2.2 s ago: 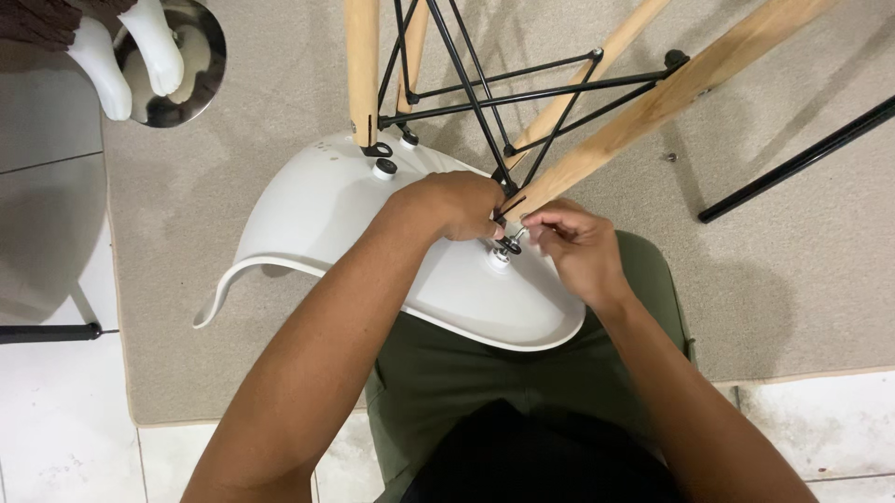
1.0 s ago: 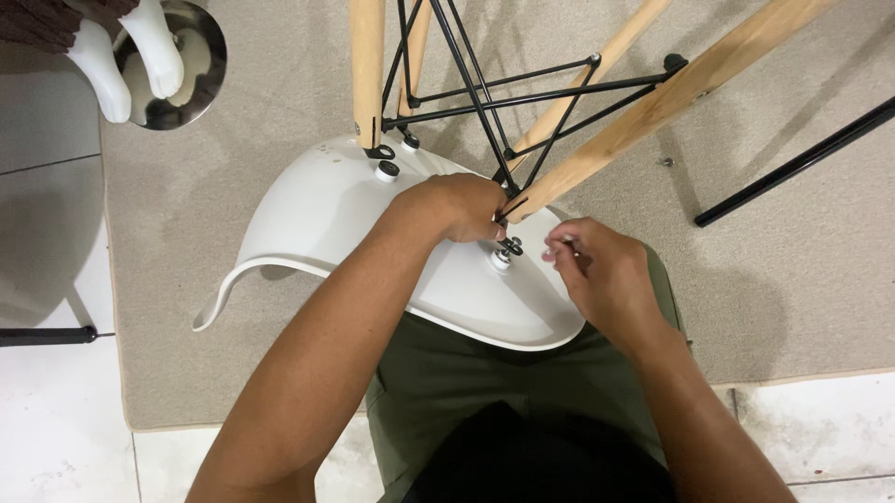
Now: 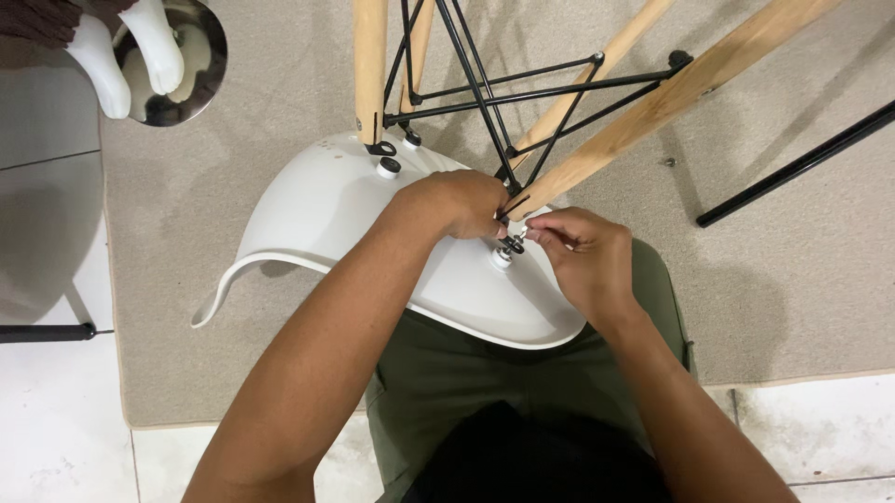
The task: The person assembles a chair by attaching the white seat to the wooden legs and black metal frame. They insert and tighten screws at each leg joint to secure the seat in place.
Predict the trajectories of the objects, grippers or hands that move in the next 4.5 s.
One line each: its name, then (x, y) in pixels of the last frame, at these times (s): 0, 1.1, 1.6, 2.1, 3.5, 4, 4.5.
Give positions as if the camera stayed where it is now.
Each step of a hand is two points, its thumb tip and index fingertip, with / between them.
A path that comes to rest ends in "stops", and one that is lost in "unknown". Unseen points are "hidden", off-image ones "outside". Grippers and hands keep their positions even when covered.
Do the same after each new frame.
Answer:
small silver hex key: (524, 231) (524, 236) (526, 236) (523, 232) (512, 238) (516, 235) (507, 235)
right hand: (536, 231)/(532, 220) (526, 239)/(526, 228) (530, 249)/(528, 229) (526, 225)/(526, 221) (514, 242)/(514, 242) (524, 237)/(515, 228) (509, 239)/(516, 241)

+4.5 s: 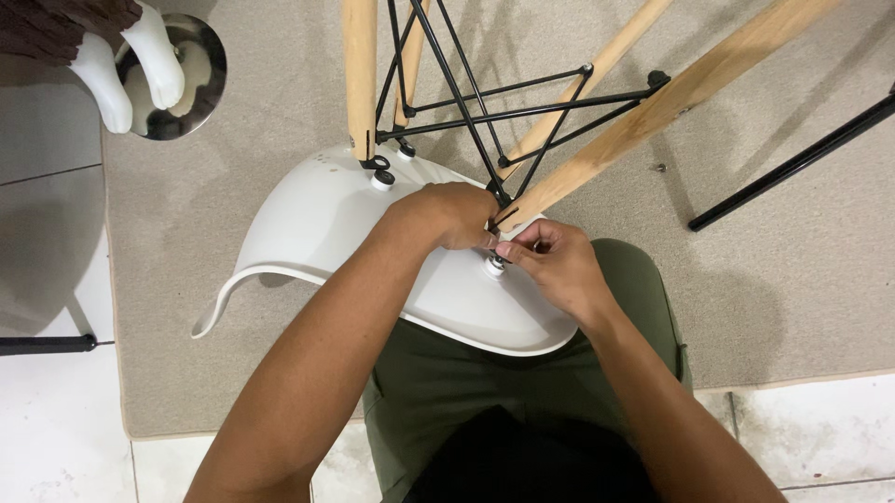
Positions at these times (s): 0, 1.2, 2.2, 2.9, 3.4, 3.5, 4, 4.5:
small silver hex key: (499, 245) (494, 245) (498, 243) (503, 246) (499, 238) (514, 243) (546, 234) (654, 200)
small metal screw: hidden hidden (499, 256) (499, 254) (500, 250) (509, 250) (547, 241) (631, 195)
left hand: (489, 251)/(485, 232) (488, 250)/(484, 234) (491, 250)/(483, 234) (489, 249)/(480, 233) (488, 250)/(483, 231) (488, 247)/(482, 232) (484, 248)/(480, 234) (467, 240)/(456, 235)
right hand: (501, 249)/(508, 250) (501, 247)/(509, 248) (505, 246)/(510, 250) (508, 249)/(497, 242) (507, 243)/(503, 236) (516, 237)/(509, 232) (554, 228)/(542, 225) (642, 192)/(643, 189)

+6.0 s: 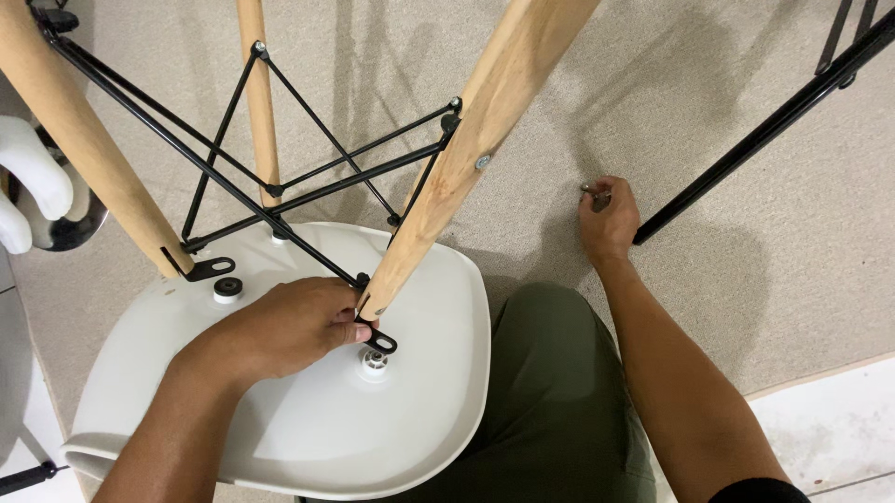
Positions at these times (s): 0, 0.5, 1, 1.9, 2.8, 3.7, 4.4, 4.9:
white chair with wooden legs and black metal frame: (310, 261) (309, 264) (304, 265) (324, 277) (341, 265) (308, 281) (290, 385) (344, 239)
small silver hex key: (601, 196) (608, 188) (614, 180) hidden hidden hidden hidden hidden
left hand: (378, 336)/(347, 335) (377, 335)/(351, 334) (373, 333)/(358, 330) (396, 325)/(393, 312) (375, 317)/(382, 305) (269, 355)/(249, 322) (279, 427)/(254, 400) (294, 311)/(260, 311)
right hand: (586, 197)/(597, 187) (588, 191)/(607, 186) (602, 177)/(603, 171) (480, 251)/(481, 246) (493, 281)/(492, 288) (487, 230)/(458, 210) (540, 349)/(480, 322) (584, 378)/(556, 353)

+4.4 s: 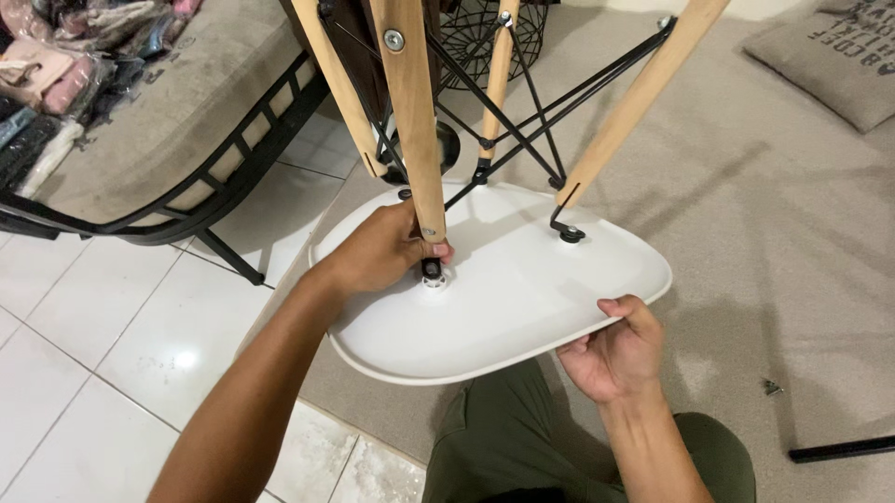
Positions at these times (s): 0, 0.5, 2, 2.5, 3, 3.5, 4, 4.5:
white chair with wooden legs and black metal frame: (473, 235) (566, 181) (546, 214) (529, 209) (521, 222) (505, 214) stops
left hand: (450, 250)/(441, 235) (493, 212)/(487, 196) (462, 187)/(467, 172) (401, 211)/(393, 180) (367, 204)/(347, 186) (410, 138)/(403, 119) (400, 135)/(394, 126) (393, 139)/(391, 121)
right hand: (606, 302)/(577, 278) (630, 308)/(624, 287) (592, 353)/(581, 323) (572, 338)/(570, 309) (562, 369)/(566, 332) (551, 343)/(545, 331) (670, 444)/(654, 409) (713, 271)/(710, 264)

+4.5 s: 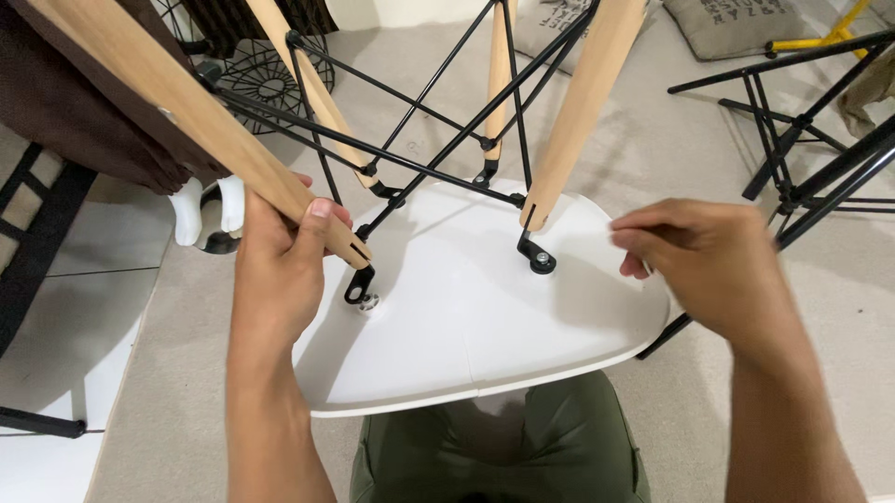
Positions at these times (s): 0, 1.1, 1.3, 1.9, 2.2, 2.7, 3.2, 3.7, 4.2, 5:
small silver hex key: hidden (551, 258) (550, 258) (550, 278) (546, 286) (548, 280) (548, 275) (549, 284) (547, 283) (560, 275)
small metal screw: (543, 258) (545, 264) (544, 265) (544, 287) stops
left hand: (321, 197)/(309, 179) (329, 201)/(316, 183) (330, 203)/(316, 186) (328, 201)/(310, 188) (326, 200)/(312, 195) stops
right hand: (631, 234)/(625, 229) (556, 258)/(556, 251) (554, 262)/(556, 255) (550, 279)/(550, 273) (555, 286)/(542, 278) (562, 282)/(540, 266) (558, 278)/(541, 265) (555, 280)/(538, 272) (551, 277)/(544, 263) (575, 286)/(570, 270)

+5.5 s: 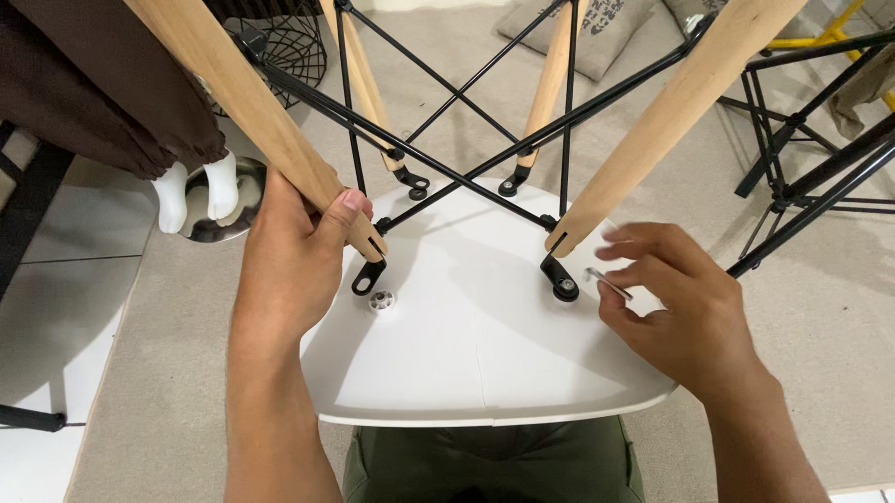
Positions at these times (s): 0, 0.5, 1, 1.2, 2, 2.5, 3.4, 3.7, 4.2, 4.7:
small silver hex key: (608, 284) (594, 275) (567, 273) (564, 274) (552, 289) (572, 310) (582, 273) (563, 281) (557, 288) (562, 298)
left hand: (354, 189)/(336, 175) (356, 188)/(330, 166) (353, 189)/(333, 164) (357, 188)/(330, 157) (362, 190)/(331, 154) (364, 190)/(333, 158) (357, 190)/(326, 155) (359, 188)/(331, 159) (361, 188)/(334, 164) (361, 191)/(338, 166)
right hand: (602, 288)/(614, 289) (599, 279)/(597, 264) (582, 274)/(581, 265) (578, 277)/(577, 267) (571, 297)/(559, 276) (587, 295)/(572, 285) (595, 276)/(587, 265) (583, 276)/(575, 267) (576, 280)/(570, 269) (577, 286)/(567, 273)

